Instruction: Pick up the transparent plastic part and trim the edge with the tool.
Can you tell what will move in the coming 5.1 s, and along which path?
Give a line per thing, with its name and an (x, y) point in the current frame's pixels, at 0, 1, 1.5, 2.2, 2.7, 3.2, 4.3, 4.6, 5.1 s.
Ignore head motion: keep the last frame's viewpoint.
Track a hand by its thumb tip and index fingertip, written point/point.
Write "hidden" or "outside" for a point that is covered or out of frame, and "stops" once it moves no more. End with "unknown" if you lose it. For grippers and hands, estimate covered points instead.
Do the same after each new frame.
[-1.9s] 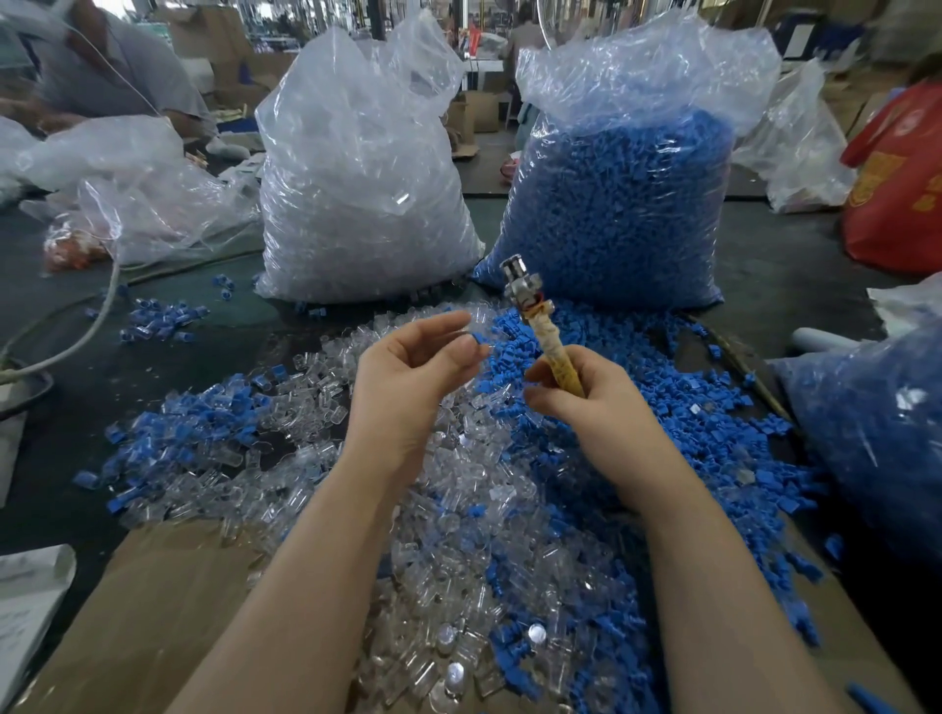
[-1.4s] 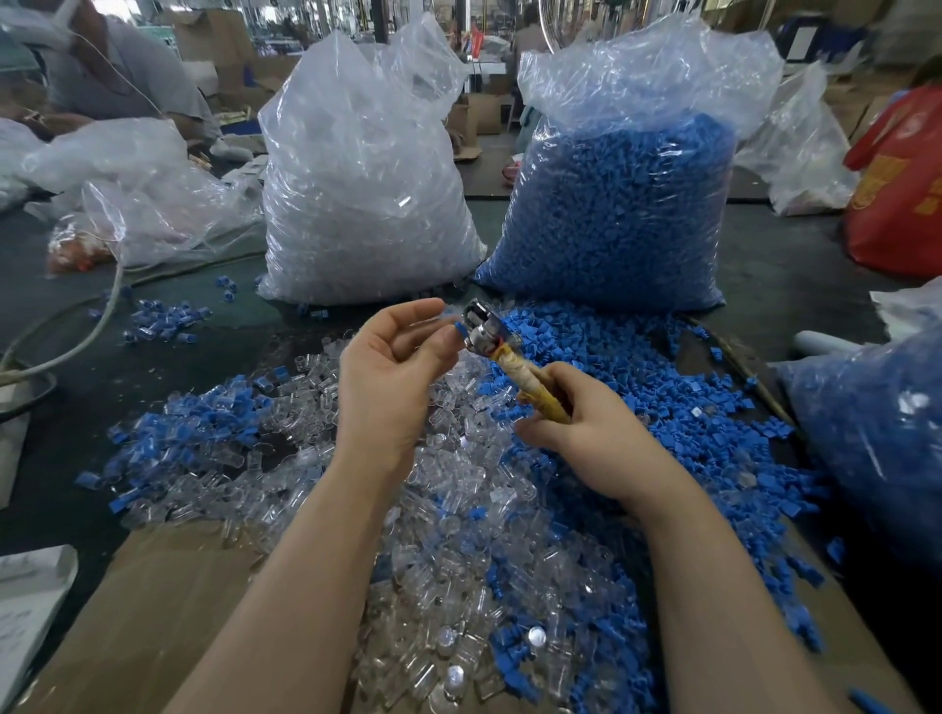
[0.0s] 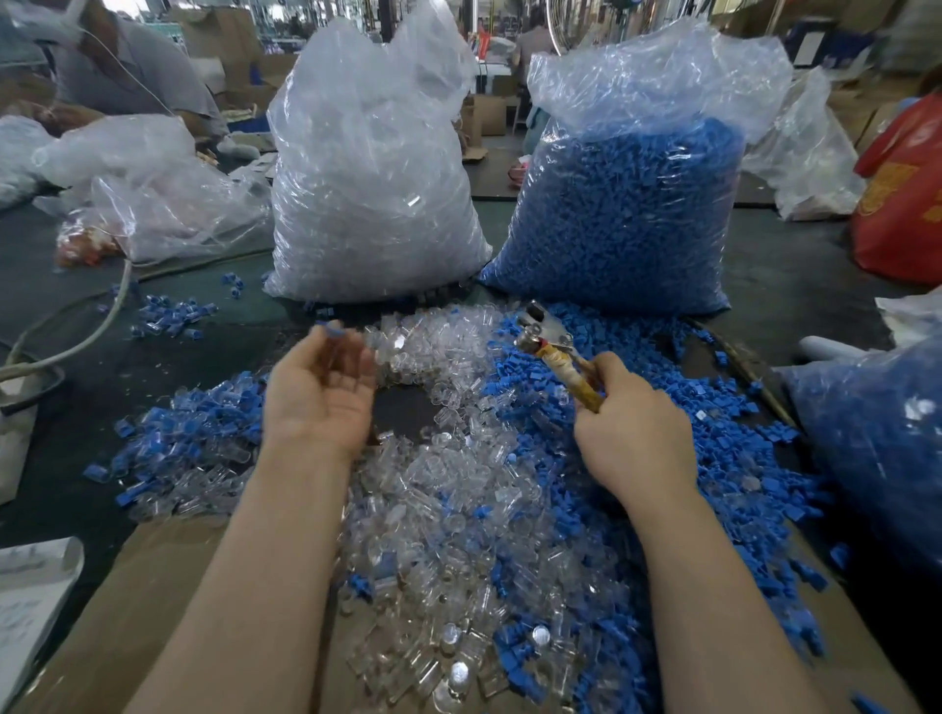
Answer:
yellow-handled pliers: (561, 364) (566, 392) (559, 397) (573, 336) (585, 317) (583, 314) (542, 322) (535, 325) (544, 344)
small transparent plastic part: hidden hidden hidden (461, 370) (502, 382) (505, 352) (500, 363) (501, 358) (480, 335)
left hand: (332, 327)/(340, 323) (446, 404)/(436, 401) (449, 406)/(440, 384) (463, 373)/(459, 366) (514, 397)/(510, 372) (517, 365)/(517, 350) (512, 385)/(508, 357) (509, 374)/(511, 349) (489, 357)/(475, 328)
right hand: (585, 395)/(585, 373) (588, 424)/(606, 421) (589, 428)/(598, 427) (560, 371)/(572, 376) (552, 361)/(551, 364) (530, 359)/(543, 364) (514, 365)/(522, 368) (515, 370)/(515, 369) (531, 399)/(535, 394)

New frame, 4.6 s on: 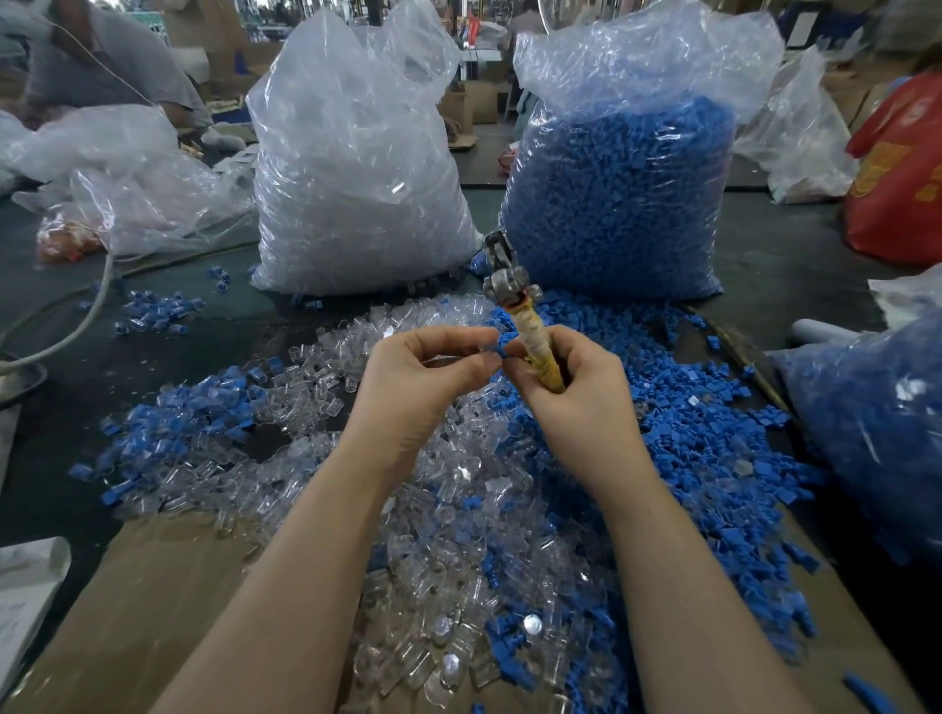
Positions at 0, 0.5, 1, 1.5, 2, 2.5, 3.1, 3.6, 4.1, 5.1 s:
yellow-handled pliers: (524, 314) (534, 333) (513, 364) (512, 366) (536, 356) (580, 376) (565, 386) (570, 345) (553, 322) (532, 320)
small transparent plastic part: (490, 347) (467, 325) (455, 319) (454, 321) (372, 307) hidden hidden hidden hidden hidden
small transparent plastic part: hidden hidden hidden hidden hidden hidden hidden hidden (471, 348) (492, 353)
left hand: (498, 364)/(499, 338) (477, 347)/(462, 318) (463, 339)/(445, 307) (459, 342)/(444, 311) (372, 309)/(383, 308) (204, 369)/(223, 353) (454, 417)/(454, 407) (437, 391)/(444, 404) (467, 351)/(464, 341) (482, 365)/(500, 352)
right hand: (504, 360)/(504, 358) (521, 389)/(526, 383) (519, 417)/(523, 395) (544, 425)/(529, 404) (553, 393)/(555, 370) (609, 411)/(625, 407) (589, 414)/(603, 404) (567, 372)/(582, 376) (536, 359)/(544, 376) (510, 359)/(521, 369)

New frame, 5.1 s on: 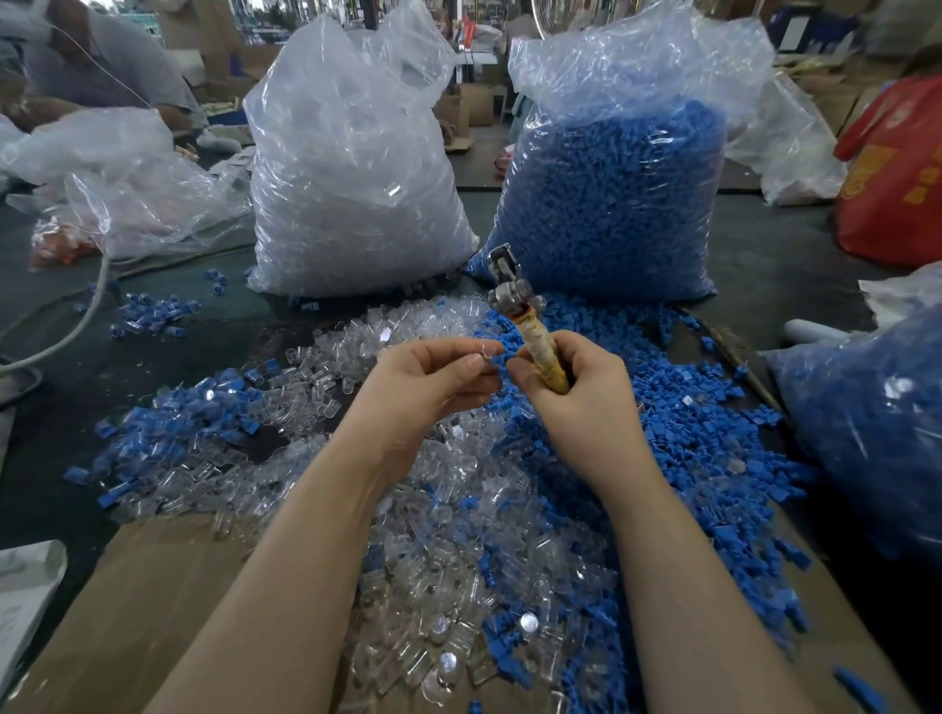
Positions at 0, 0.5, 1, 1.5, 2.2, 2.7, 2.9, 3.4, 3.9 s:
yellow-handled pliers: (528, 321) (522, 322) (532, 325) (512, 359) (510, 365) (510, 361) (542, 359) (570, 384) (558, 389)
small transparent plastic part: (489, 353) (491, 354) (482, 335) (457, 318) (457, 321) (434, 319) (327, 321) hidden hidden
left hand: (479, 366)/(497, 353) (487, 365)/(492, 348) (485, 357)/(480, 333) (463, 334)/(451, 307) (466, 338)/(450, 309) (437, 337)/(441, 315) (322, 319)/(332, 316) (197, 362)/(223, 344) (407, 401)/(421, 371)
right hand: (507, 359)/(518, 370) (503, 364)/(519, 376) (513, 371)/(514, 371) (507, 407)/(516, 398) (530, 422)/(533, 409) (527, 409)/(532, 395) (563, 386)/(564, 369) (594, 416)/(608, 413) (587, 420)/(595, 412)

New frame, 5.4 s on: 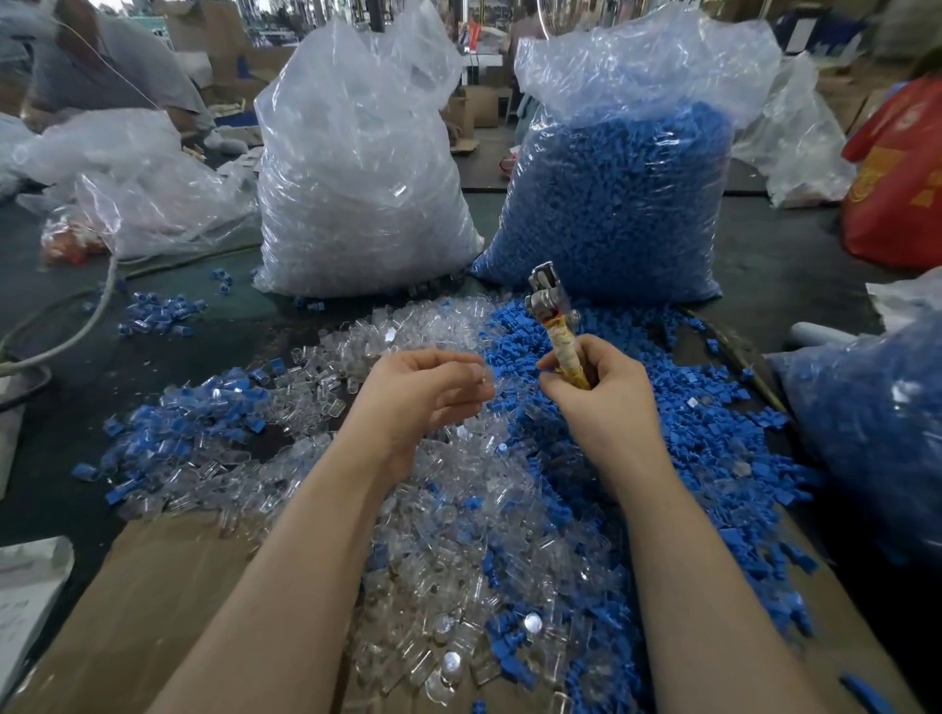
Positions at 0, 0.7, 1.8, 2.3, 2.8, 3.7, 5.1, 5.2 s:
yellow-handled pliers: (559, 330) (562, 315) (537, 326) (541, 328) (522, 368) (520, 377) (563, 383) (559, 386)
small transparent plastic part: (486, 377) (489, 353) (497, 348) (480, 330) (468, 325) (468, 332) hidden hidden
left hand: (483, 377)/(481, 367) (500, 368)/(485, 348) (505, 366)/(502, 337) (488, 352)/(476, 318) (473, 343)/(460, 311) (471, 350)/(459, 313) (424, 372)/(428, 363) (447, 406)/(446, 383)
right hand: (542, 373)/(544, 375) (522, 354)/(532, 357) (513, 361)/(515, 364) (519, 366)/(522, 367) (515, 407)/(524, 398) (538, 422)/(526, 411) (584, 411)/(595, 412) (577, 411)/(592, 416)

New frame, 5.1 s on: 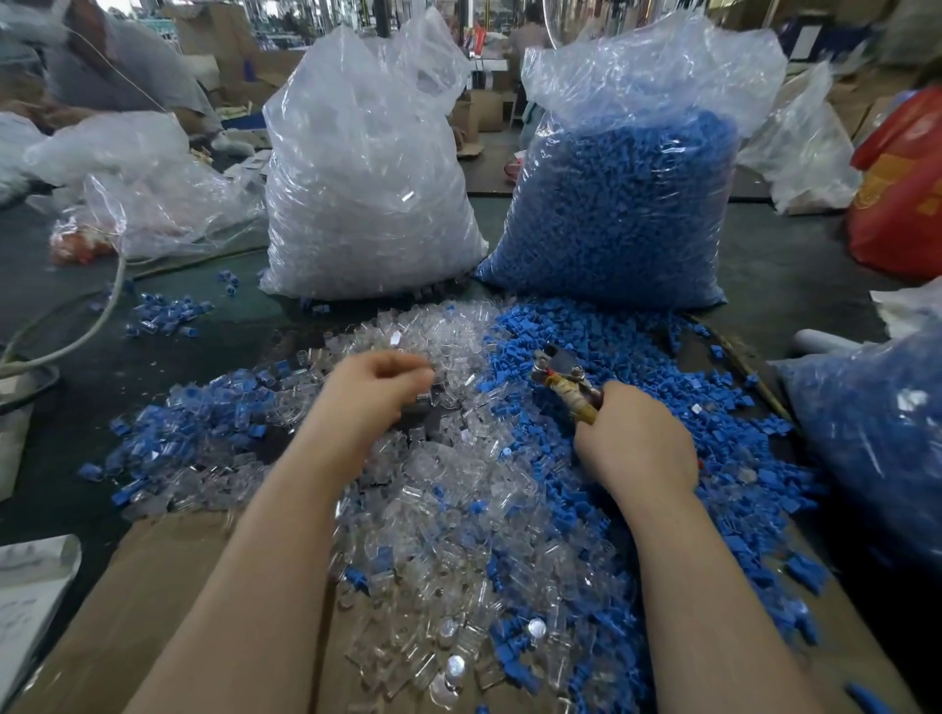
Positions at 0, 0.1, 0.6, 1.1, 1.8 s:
left hand: (429, 375)/(433, 366) (451, 409)/(450, 386) (468, 424)/(471, 411) (466, 418)/(462, 409) (469, 407)/(464, 412)
right hand: (588, 416)/(599, 417) (581, 416)/(595, 420) (573, 417)/(582, 416) (576, 418)/(582, 410) (572, 428)/(590, 390)

